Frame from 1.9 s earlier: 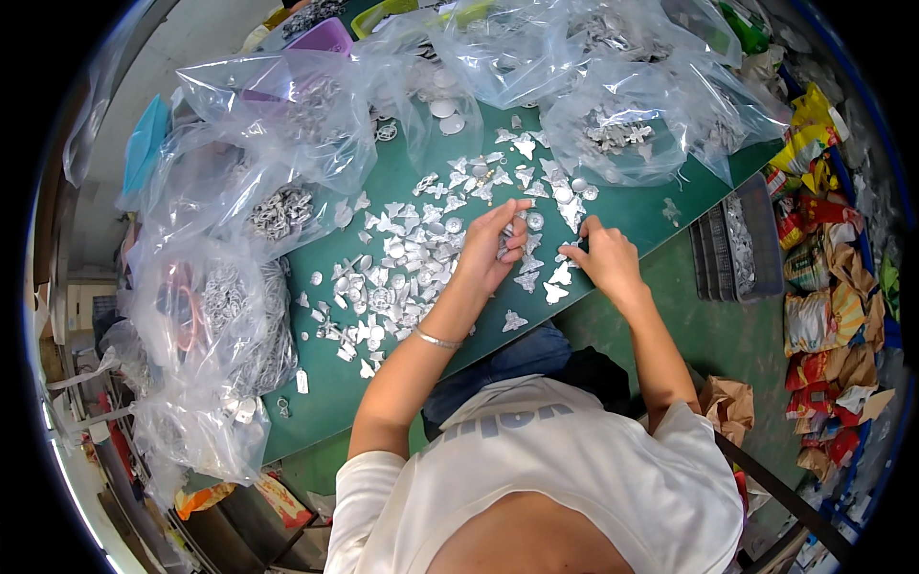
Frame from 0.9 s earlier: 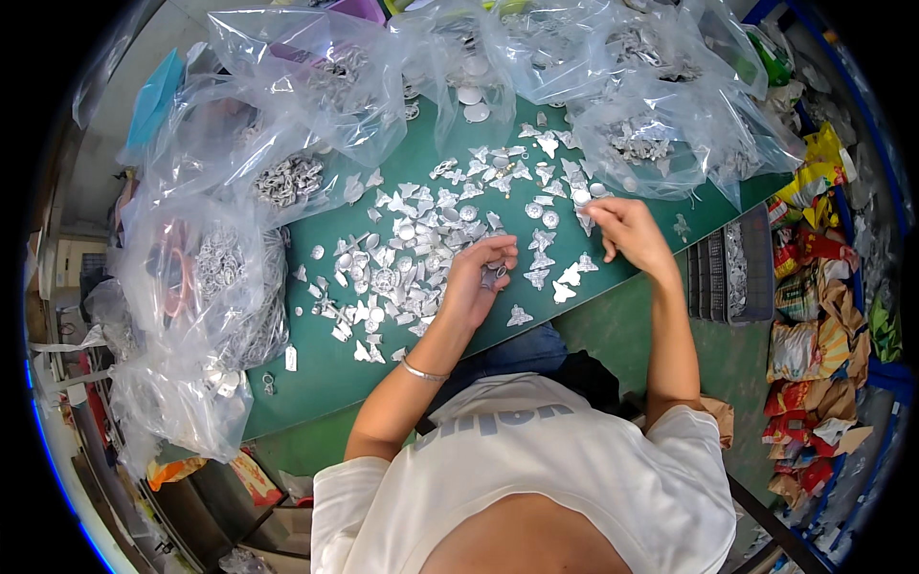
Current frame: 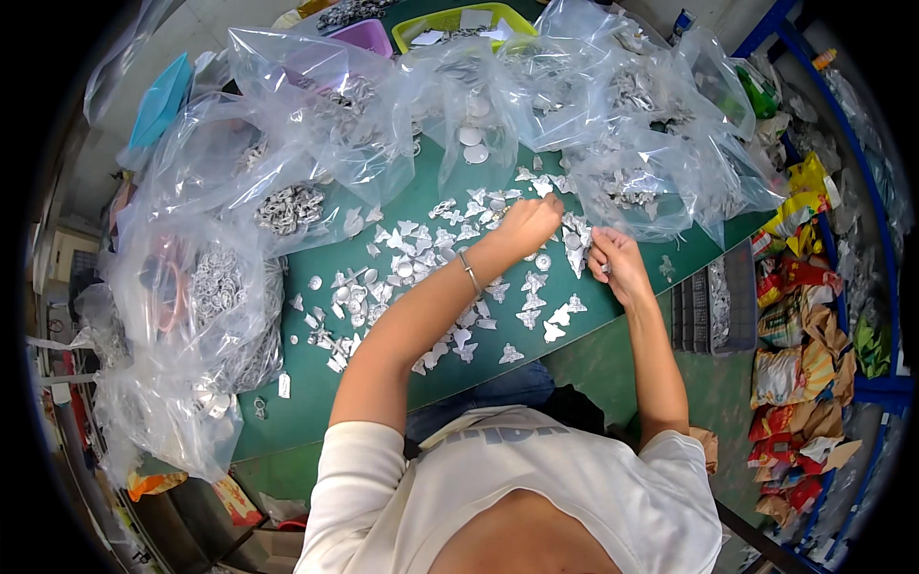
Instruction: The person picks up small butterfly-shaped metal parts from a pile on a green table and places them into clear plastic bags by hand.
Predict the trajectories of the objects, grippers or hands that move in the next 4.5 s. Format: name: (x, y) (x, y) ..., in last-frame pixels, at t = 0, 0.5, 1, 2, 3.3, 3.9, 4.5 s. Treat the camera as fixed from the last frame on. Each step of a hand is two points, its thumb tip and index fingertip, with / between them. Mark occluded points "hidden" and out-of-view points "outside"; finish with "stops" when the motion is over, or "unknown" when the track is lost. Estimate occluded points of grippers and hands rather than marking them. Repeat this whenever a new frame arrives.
handful of small metal parts: hidden hidden hidden (562, 246) (554, 229) (513, 267) (474, 321)
left hand: (549, 217)/(547, 214) (551, 226)/(540, 241) (505, 219)/(538, 234) (540, 230)/(545, 221) (435, 346)/(449, 337) (418, 362)/(430, 352) (383, 366)/(372, 358)
right hand: (594, 228)/(595, 245) (562, 241)/(561, 256) (543, 193)/(556, 190) (561, 214)/(548, 221) (552, 195)/(529, 190) (489, 246)/(484, 252) (445, 293)/(439, 303)

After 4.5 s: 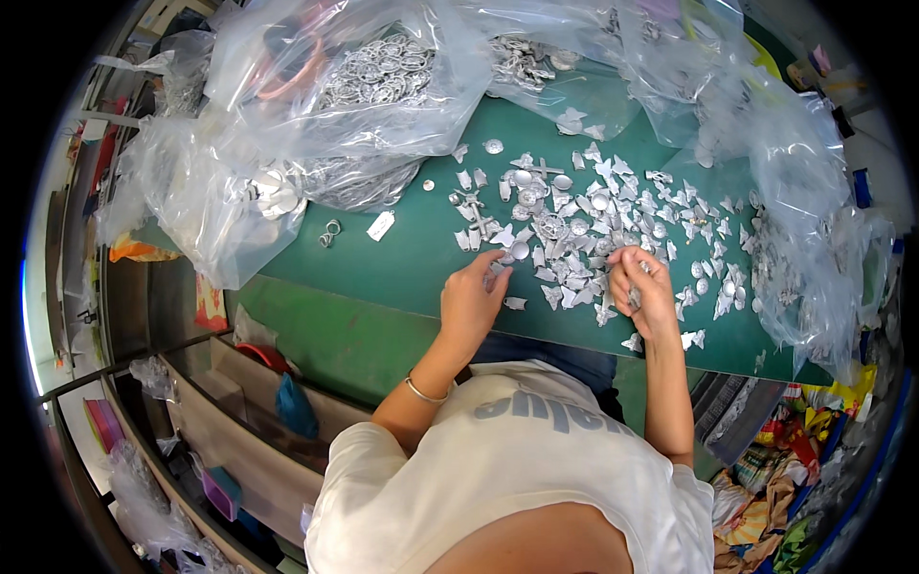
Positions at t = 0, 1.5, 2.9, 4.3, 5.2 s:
left hand: (508, 271)/(500, 256) (480, 257)/(469, 241) (496, 291)/(489, 274) (569, 286)/(576, 265) (592, 291)/(597, 272)
right hand: (627, 251)/(613, 255) (517, 206)/(523, 199) (598, 268)/(595, 265) (617, 284)/(615, 270) (624, 283)/(639, 273)

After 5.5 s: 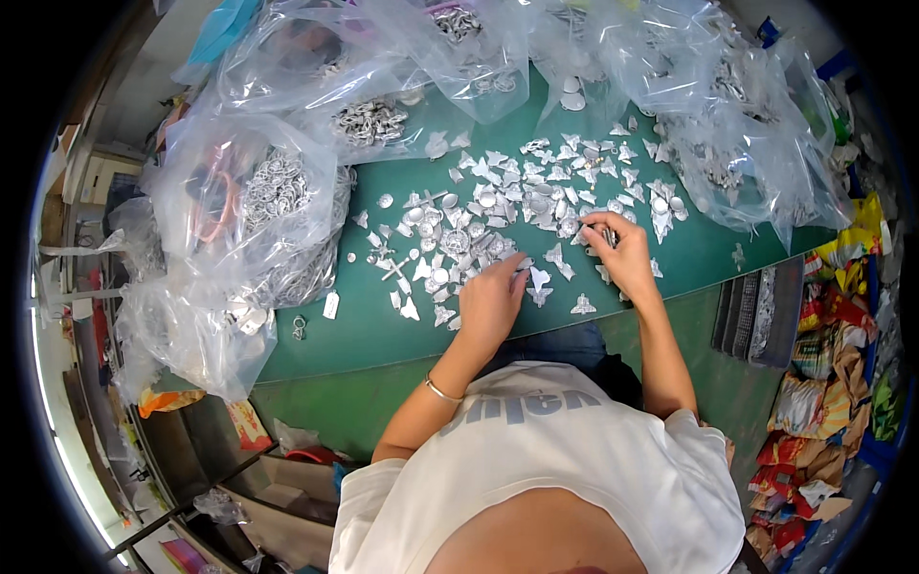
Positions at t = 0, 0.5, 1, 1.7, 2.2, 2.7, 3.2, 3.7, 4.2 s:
handful of small metal parts: hidden hidden hidden hidden hidden hidden (555, 247) (553, 271) hidden
handful of small metal parts: (610, 237) hidden hidden hidden hidden (663, 256) (675, 261) (687, 267) (667, 272)
left hand: (527, 275)/(523, 256) (521, 266)/(514, 251) (536, 274)/(530, 259) (543, 278)/(535, 262) (548, 276)/(543, 259) (598, 234)/(593, 223) (569, 208)/(570, 228) (567, 231)/(582, 238) (581, 247)/(592, 255)
right hand: (583, 236)/(585, 227) (552, 266)/(563, 254) (563, 266)/(570, 247) (563, 266)/(581, 250) (578, 267)/(582, 258) (653, 245)/(653, 241) (619, 251)/(624, 230) (679, 239)/(672, 232) (654, 270)/(663, 262)

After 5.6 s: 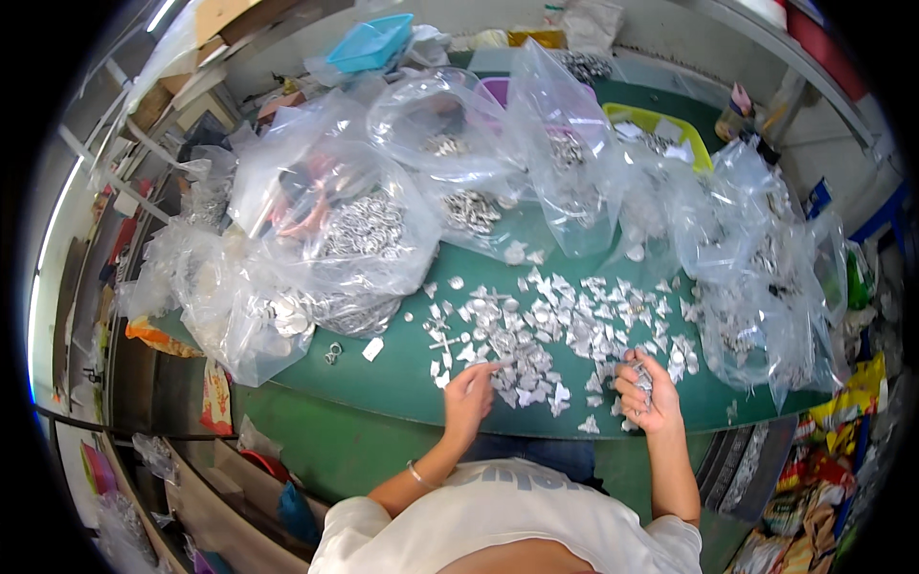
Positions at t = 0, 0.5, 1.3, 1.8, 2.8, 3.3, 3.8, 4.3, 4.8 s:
white rectangular metal tag: (373, 349) (373, 349) (373, 349) (373, 349) (374, 347) (342, 358) (353, 354) (342, 353) (342, 353)
handful of small metal parts: hidden hidden (341, 368) (268, 356) hidden hidden hidden hidden hidden
handful of small metal parts: (643, 383) (448, 136) stops
pile of butterfly-shaped metal parts: (543, 337) (543, 337) (543, 337) (543, 337) (543, 337) (543, 337) (543, 337) (543, 337) (553, 358)
left hand: (486, 371)/(499, 371) (442, 383)/(446, 375) (324, 359)/(329, 338) (251, 350)/(252, 334) (376, 353)/(362, 339) (354, 355)/(341, 357) (353, 352)/(332, 348) (444, 360)/(433, 331) (539, 363)/(554, 338)
right hand: (639, 351)/(629, 355) (463, 105)/(462, 117) (551, 394)/(538, 383) (558, 381)/(552, 376) (573, 396)/(569, 388) (635, 383)/(638, 371) (639, 371)/(649, 353) (586, 376)/(605, 348) (580, 369)/(578, 344)

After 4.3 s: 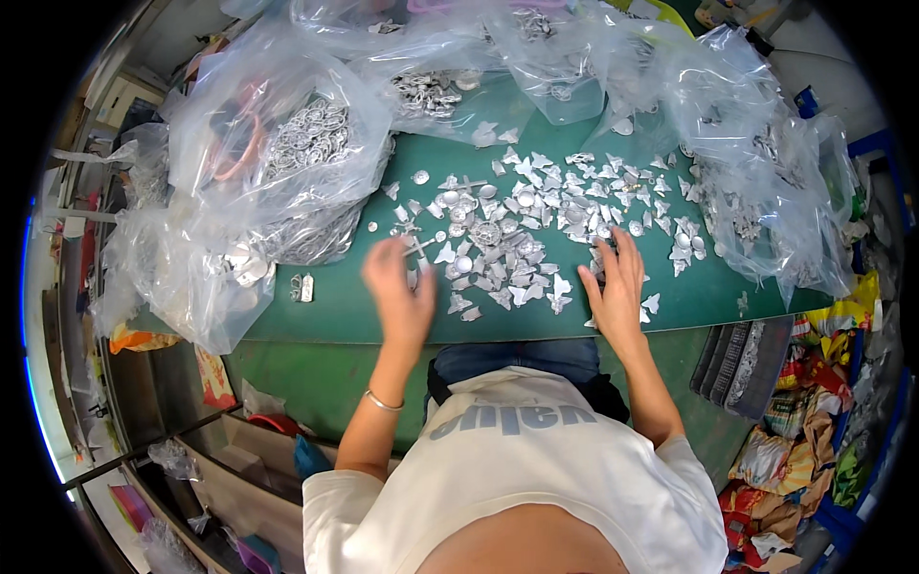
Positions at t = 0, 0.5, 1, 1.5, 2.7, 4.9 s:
pile of butterfly-shaped metal parts: (524, 232) (544, 249) (554, 247) (514, 247) (565, 246) (561, 253)
left hand: (420, 270)/(400, 239) (527, 257)/(541, 227) (546, 229)/(554, 204) (431, 93)/(433, 85) (549, 224)/(555, 196) (552, 215)/(573, 203)
right hand: (582, 267)/(601, 233) (576, 259)/(569, 231) (587, 196)/(587, 187) (583, 229)/(583, 205) (609, 241)/(623, 206) (630, 231)/(636, 218)

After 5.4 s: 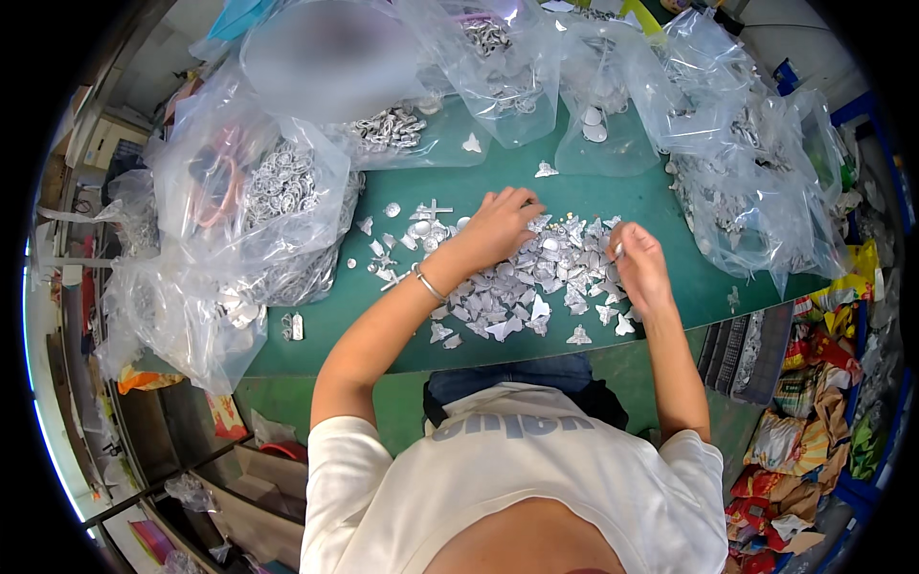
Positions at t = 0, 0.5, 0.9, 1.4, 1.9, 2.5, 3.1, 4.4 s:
small bunch of silver metal pieces: (619, 248) hidden hidden hidden (649, 242) (649, 253) (649, 265) hidden
left hand: (528, 234)/(543, 211) (533, 236)/(538, 209) (531, 236)/(542, 208) (528, 240)/(524, 218) (538, 234)/(532, 213) (537, 230)/(537, 207) (521, 248)/(525, 265) (507, 260)/(514, 280)
right hand: (620, 228)/(619, 240) (569, 236)/(588, 232) (562, 226)/(584, 213) (592, 251)/(595, 236) (643, 206)/(634, 214) (612, 231)/(622, 224) (648, 224)/(632, 222) (552, 281)/(555, 261)

